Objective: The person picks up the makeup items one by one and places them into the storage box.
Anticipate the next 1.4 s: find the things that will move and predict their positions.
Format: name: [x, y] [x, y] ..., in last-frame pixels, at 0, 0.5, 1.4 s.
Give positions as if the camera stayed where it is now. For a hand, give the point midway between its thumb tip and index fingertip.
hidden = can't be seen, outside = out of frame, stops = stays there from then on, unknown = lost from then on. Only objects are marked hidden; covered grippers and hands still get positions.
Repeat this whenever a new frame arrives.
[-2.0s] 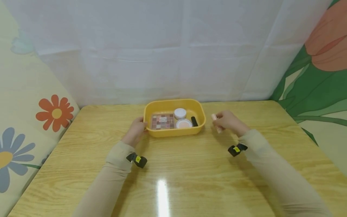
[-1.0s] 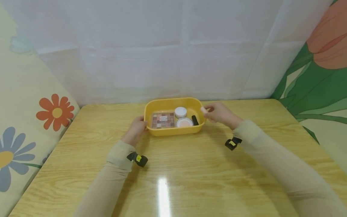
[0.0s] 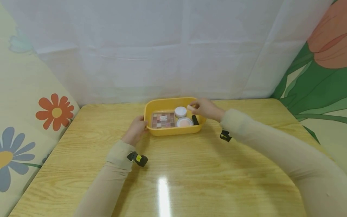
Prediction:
pale pink makeup tube: [194, 110] [186, 108] hidden

